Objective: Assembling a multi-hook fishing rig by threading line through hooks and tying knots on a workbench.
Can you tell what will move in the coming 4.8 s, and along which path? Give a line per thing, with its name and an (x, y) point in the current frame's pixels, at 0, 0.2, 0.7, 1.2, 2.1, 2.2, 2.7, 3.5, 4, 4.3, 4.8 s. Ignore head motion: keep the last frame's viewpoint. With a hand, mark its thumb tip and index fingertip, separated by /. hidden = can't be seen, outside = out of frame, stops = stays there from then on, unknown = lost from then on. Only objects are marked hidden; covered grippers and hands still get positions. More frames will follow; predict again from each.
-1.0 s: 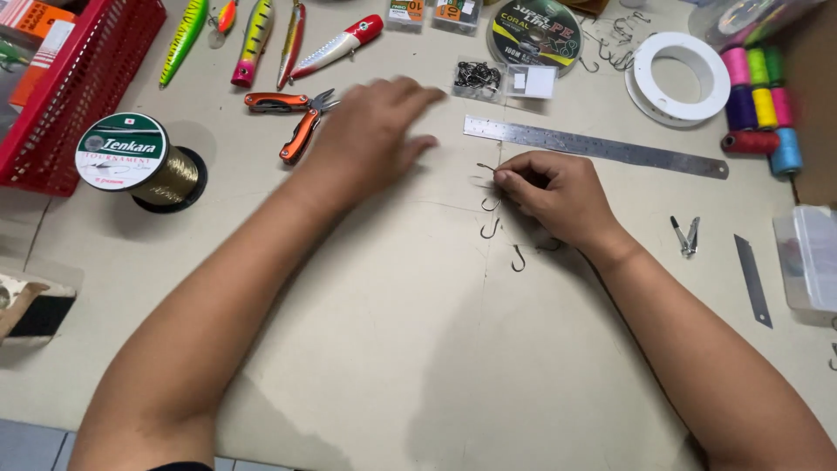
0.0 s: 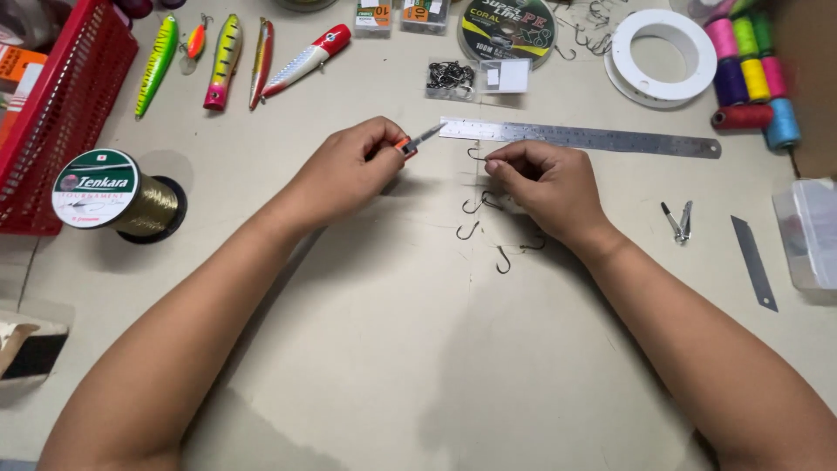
orange-handled pliers: (403, 148) (420, 163) (418, 171) (420, 172) (421, 174) (421, 175) (421, 176) (417, 173) (350, 164) (290, 159) (287, 160)
dark fishing hook: (476, 156) (476, 155) (473, 157) (471, 156) (468, 158) (468, 159) (467, 159) (464, 156) (464, 175) (471, 162) (499, 168)
left hand: (398, 157)/(405, 157) (420, 171)/(425, 159) (421, 180)/(426, 166) (424, 182)/(429, 168) (422, 182)/(427, 172) (422, 181)/(427, 172) (421, 180)/(428, 176) (428, 177)/(416, 170) (363, 174)/(350, 149) (302, 173)/(285, 127) (498, 179)/(510, 159)
right hand: (497, 164)/(491, 158) (498, 165)/(492, 159) (493, 163)/(488, 154) (489, 162)/(486, 155) (488, 165)/(485, 158) (486, 165)/(484, 158) (486, 164)/(483, 157) (493, 167)/(498, 193) (481, 163)/(471, 179) (495, 159)/(474, 164) (518, 155)/(502, 159)

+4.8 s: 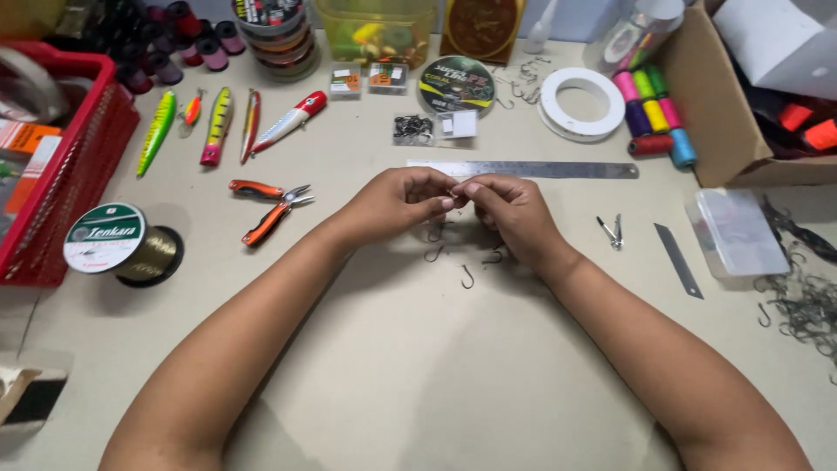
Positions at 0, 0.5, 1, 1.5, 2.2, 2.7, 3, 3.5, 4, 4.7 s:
metal nail clipper: (612, 233) (592, 215) (572, 197) (455, 165) (449, 178) (446, 182) (447, 183) (449, 184) (449, 187) (577, 247)
dark fishing hook: (455, 195) (437, 173) (434, 174) (426, 178) (423, 178) (421, 177) (420, 176) (420, 177) (422, 178) (394, 185)
left hand: (455, 204)/(464, 188) (427, 173)/(436, 161) (421, 171)/(433, 170) (416, 175)/(434, 164) (413, 177)/(428, 148) (413, 176)/(426, 147) (412, 175)/(423, 146) (413, 175)/(424, 149) (414, 176)/(425, 151) (376, 175)/(382, 160)
right hand: (468, 184)/(456, 188) (525, 184)/(526, 160) (562, 201)/(562, 170) (450, 174)/(448, 135) (443, 186)/(442, 147) (441, 188)/(437, 151) (443, 188)/(439, 153) (445, 184)/(442, 159) (445, 187)/(442, 168) (586, 261)/(572, 220)

